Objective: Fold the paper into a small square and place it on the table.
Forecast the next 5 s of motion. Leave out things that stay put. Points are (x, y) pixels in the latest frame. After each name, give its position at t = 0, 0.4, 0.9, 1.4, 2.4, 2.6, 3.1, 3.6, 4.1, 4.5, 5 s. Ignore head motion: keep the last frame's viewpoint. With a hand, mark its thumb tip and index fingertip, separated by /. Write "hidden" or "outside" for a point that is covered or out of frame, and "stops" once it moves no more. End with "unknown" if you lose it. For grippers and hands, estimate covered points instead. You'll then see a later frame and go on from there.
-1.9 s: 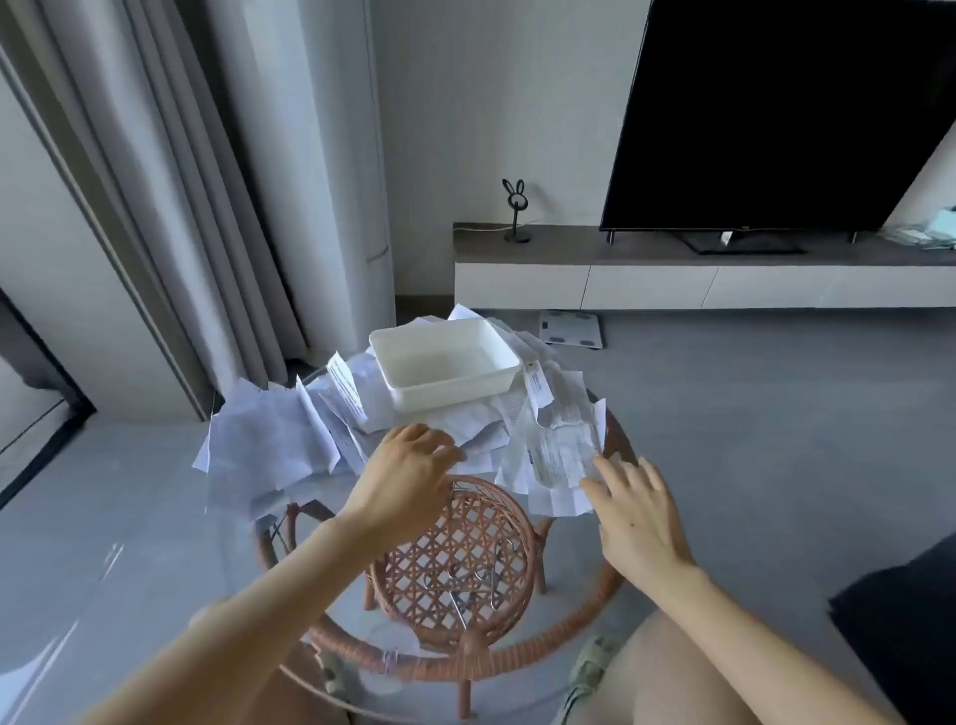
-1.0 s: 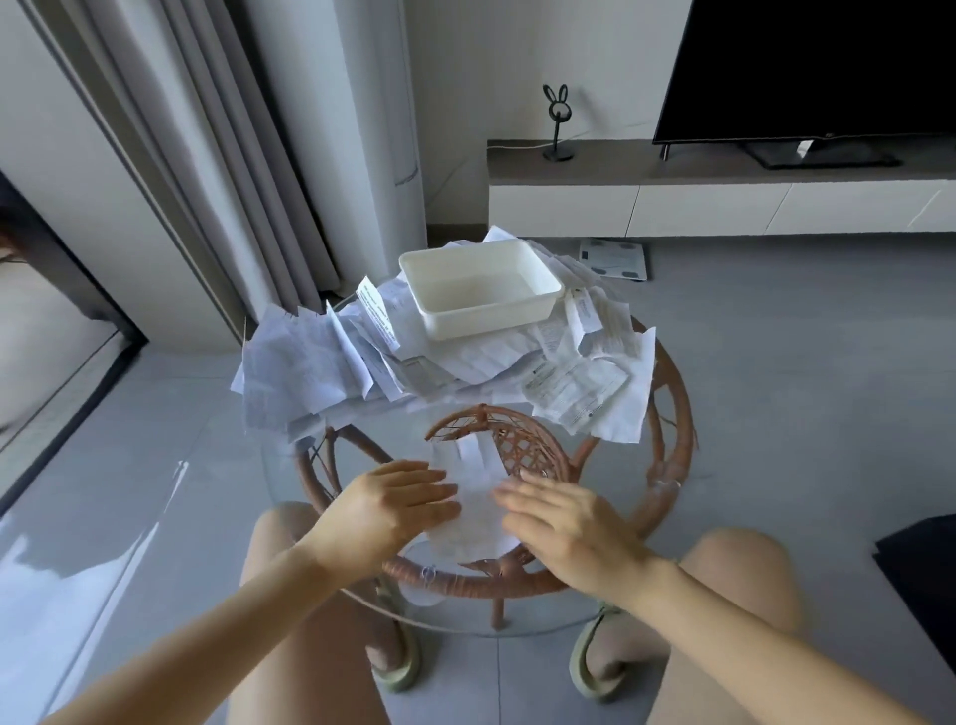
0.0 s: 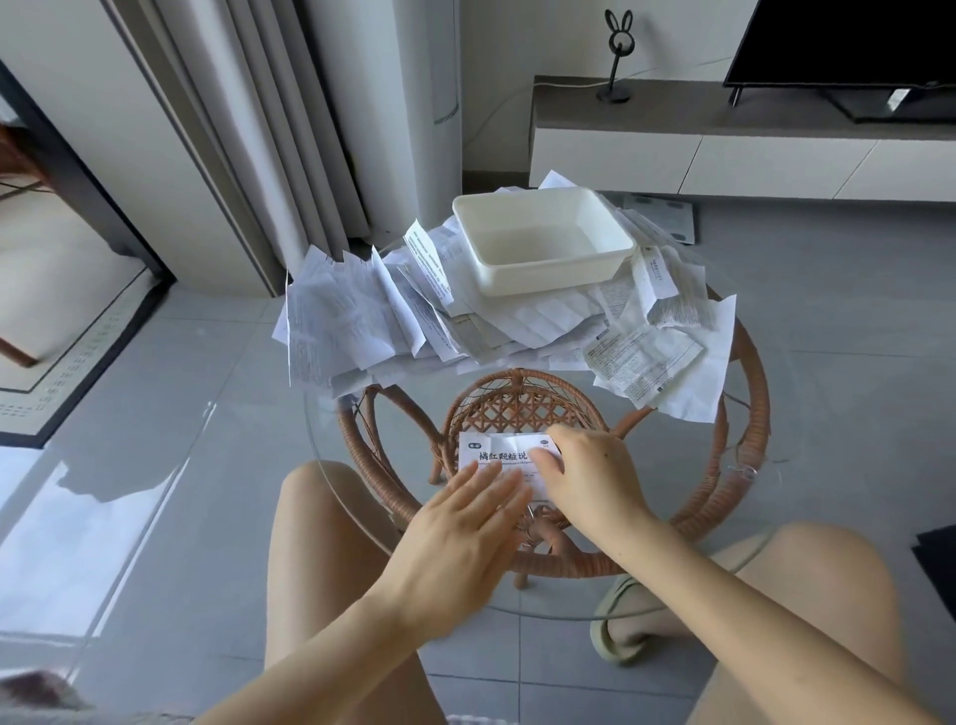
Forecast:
white leaflet with bold black title: (506, 462) (507, 463) (506, 462) (513, 461) (507, 507) (509, 521) (506, 518) (509, 509) stops
left hand: (513, 526)/(523, 485) (507, 519)/(520, 479) (509, 510)/(521, 481) (511, 510)/(520, 484) (494, 627)/(510, 560) (511, 597)/(503, 581) (480, 518)/(455, 489) (483, 499)/(467, 487) (480, 503)/(468, 489) (473, 507)/(469, 491) (462, 512)/(469, 506)
right hand: (539, 469)/(559, 462) (538, 425)/(562, 453) (538, 426)/(549, 433) (539, 484)/(568, 438) (534, 640)/(531, 562) (530, 625)/(529, 571) (536, 516)/(551, 534) (544, 497)/(556, 520) (544, 494)/(557, 516) (546, 495)/(555, 514) (545, 493)/(563, 527)

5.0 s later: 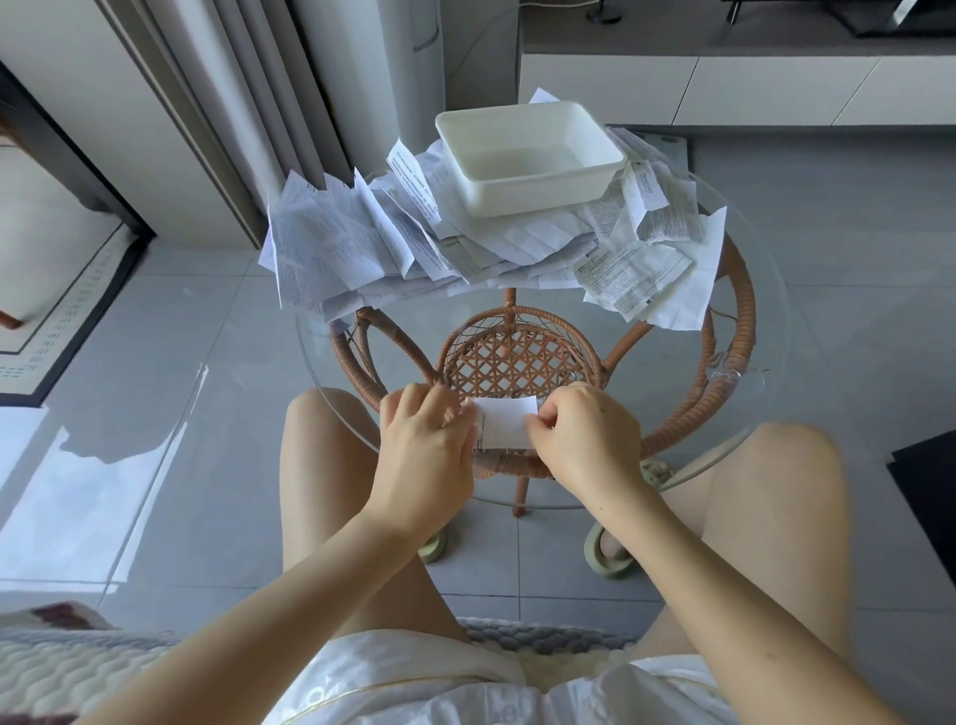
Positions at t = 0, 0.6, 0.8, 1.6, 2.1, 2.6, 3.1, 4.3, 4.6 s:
white leaflet with bold black title: (503, 423) (504, 421) (515, 424) (513, 423) (508, 423) (514, 423) (413, 337) stops
small off-white printed leaflet: (632, 278) (632, 278) (632, 278) (632, 278) (632, 278) (632, 278) (638, 270) (545, 409) (542, 407)
left hand: (457, 423)/(463, 417) (461, 429)/(466, 436) (472, 429)/(473, 437) (490, 472)/(529, 425) (521, 472)/(544, 434) (515, 463)/(542, 434) (446, 355)/(448, 319) (513, 406)/(500, 434) (504, 403)/(494, 426)
right hand: (537, 401)/(554, 430) (492, 446)/(526, 389) (545, 443)/(560, 391) (552, 443)/(538, 407) (582, 466)/(547, 416) (583, 393)/(550, 353) (630, 302)/(627, 307) (563, 402)/(584, 424) (562, 391)/(608, 421)

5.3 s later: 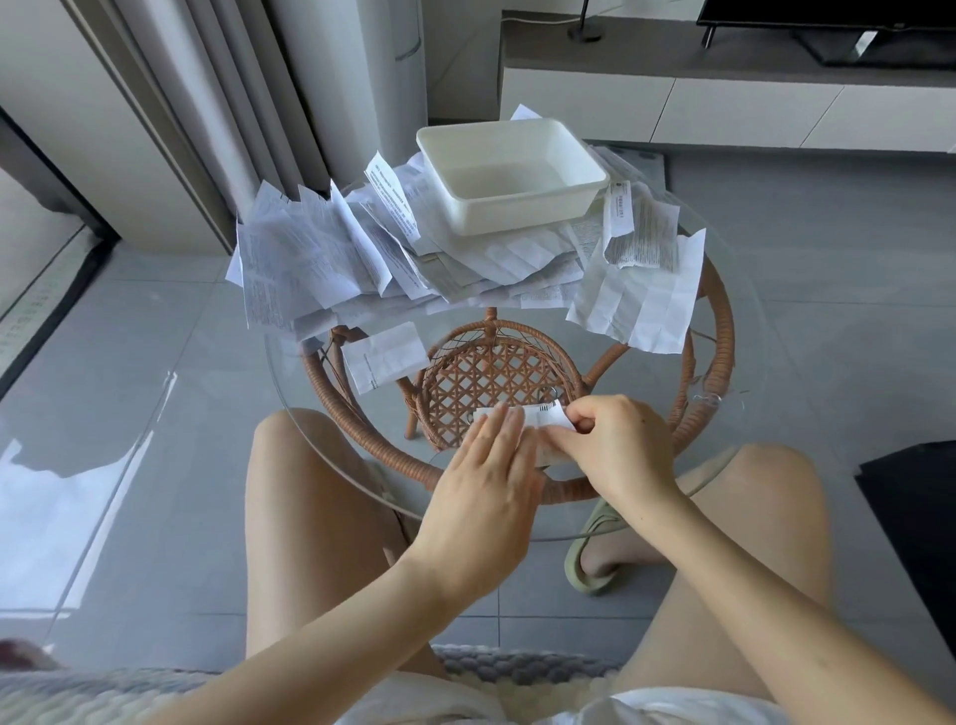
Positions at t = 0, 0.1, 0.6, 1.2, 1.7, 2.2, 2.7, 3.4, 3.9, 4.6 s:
small off-white printed leaflet: (530, 426) (531, 432) (526, 437) (533, 432) (543, 428) (533, 429) (518, 431) (514, 439) (519, 436) (524, 434)
left hand: (527, 474)/(518, 433) (528, 474)/(510, 432) (522, 488)/(514, 440) (521, 485)/(511, 449) (522, 488)/(515, 451) (523, 492)/(514, 450) (539, 505)/(519, 454) (466, 391)/(477, 397) (494, 407)/(493, 420) (493, 432)/(510, 415)
right hand: (540, 418)/(582, 451) (536, 421)/(585, 450) (532, 418)/(577, 440) (533, 408)/(584, 436) (551, 442)/(567, 410) (543, 417)/(547, 392) stops

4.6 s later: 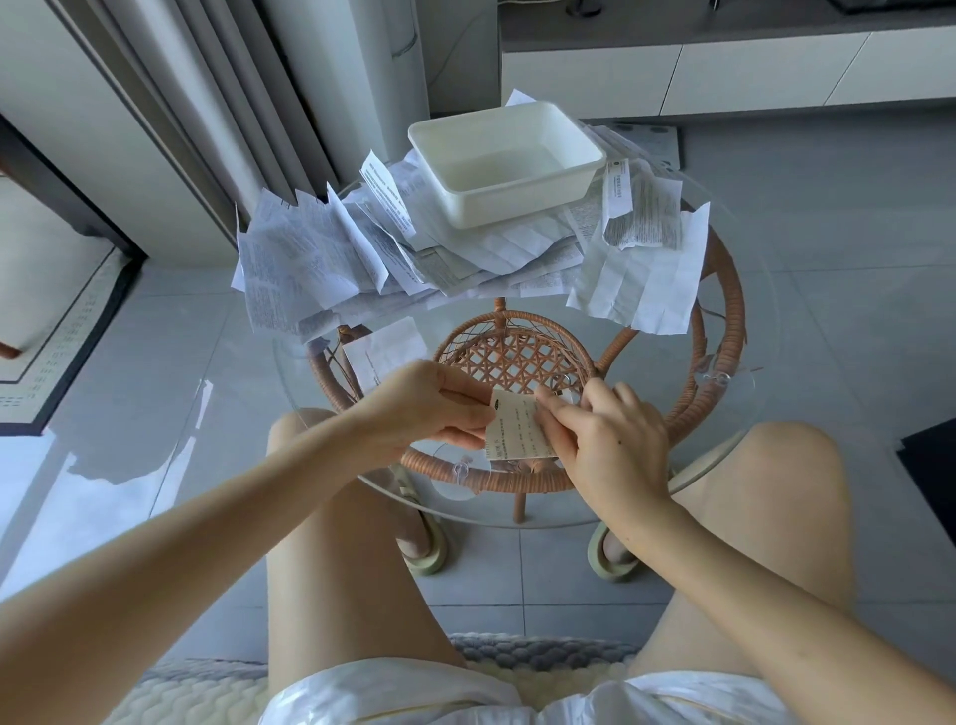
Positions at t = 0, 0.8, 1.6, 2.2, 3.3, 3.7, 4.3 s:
small off-white printed leaflet: (518, 425) (518, 421) (520, 418) (539, 425) (538, 424) (544, 424) (540, 436)
left hand: (490, 424)/(504, 406) (481, 391)/(496, 403) (512, 468)/(528, 429) (516, 447)/(520, 414) (515, 438)/(525, 414) (510, 438)/(525, 413) (482, 460)/(525, 438)
right hand: (542, 407)/(541, 386) (543, 410)/(541, 390) (545, 405)/(541, 389) (553, 407)/(568, 367) (558, 404)/(569, 410) (552, 431)/(571, 379) (557, 461)/(569, 422)

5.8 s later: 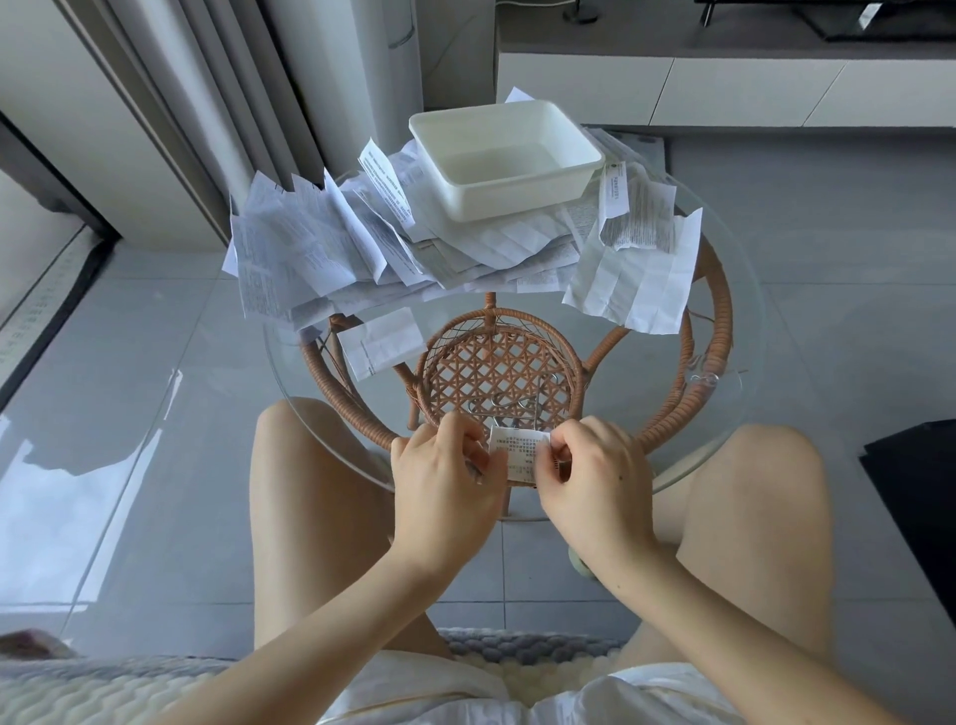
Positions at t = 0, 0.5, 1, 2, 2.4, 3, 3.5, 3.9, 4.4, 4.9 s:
white leaflet with bold black title: (381, 342) (381, 342) (381, 342) (381, 342) (381, 342) (381, 342) (357, 354) (336, 349) stops
small off-white printed leaflet: (517, 451) (519, 452) (523, 455) (523, 456) (524, 456) (497, 414) (412, 340) (457, 330) (437, 321) (416, 318)
larger creased white leaflet: (633, 281) (633, 281) (633, 281) (633, 281) (633, 281) (633, 281) (633, 281) (641, 263) (681, 238) (584, 332)
left hand: (496, 449)/(478, 445) (492, 448)/(475, 443) (494, 457)/(505, 450) (482, 462)/(506, 442) (485, 465)/(503, 446) (432, 410)/(426, 392) (379, 390)/(378, 385) (428, 331)/(413, 357) (409, 348)/(464, 310) (402, 368)/(427, 343)
right hand: (548, 443)/(561, 462) (546, 445)/(560, 460) (548, 444)/(560, 461) (563, 468)/(543, 425) (548, 472)/(558, 435) (526, 409)/(536, 427) (446, 362)/(446, 367) (602, 341)/(629, 311) (676, 279)/(674, 273) (631, 342)/(607, 369)

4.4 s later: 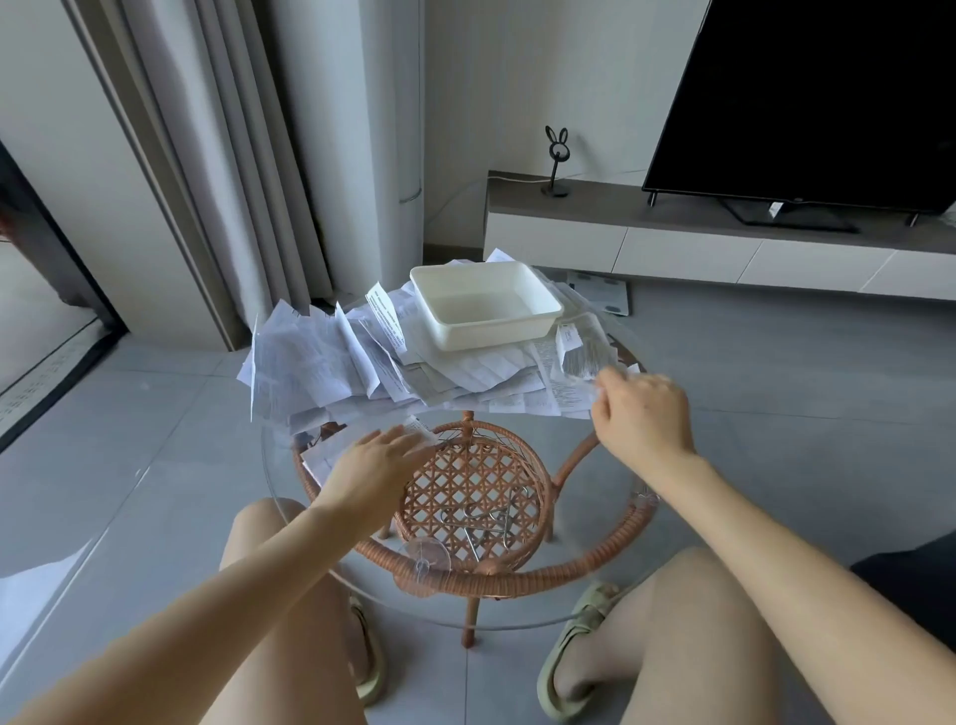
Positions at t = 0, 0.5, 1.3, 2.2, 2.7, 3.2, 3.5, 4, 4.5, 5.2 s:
small off-white printed leaflet: (418, 433) (400, 430) stops
larger creased white leaflet: (615, 380) (531, 454) (497, 531) (493, 525) (494, 518) (493, 519) (496, 519) (498, 518) stops
left hand: (392, 456)/(442, 425) (383, 474)/(407, 452) (461, 574)/(484, 563) (441, 490)/(444, 488) (502, 573)/(510, 544) (487, 538)/(489, 517) (485, 534)/(487, 503) (482, 539)/(484, 501) stops
right hand: (616, 411)/(613, 406) (569, 463)/(552, 484) (526, 597)/(514, 574) (526, 532)/(555, 555) (527, 518)/(558, 531) (531, 504)/(547, 520) (530, 489)/(545, 506) (526, 486)/(540, 507) (526, 487)/(540, 502) (521, 541)/(557, 492)

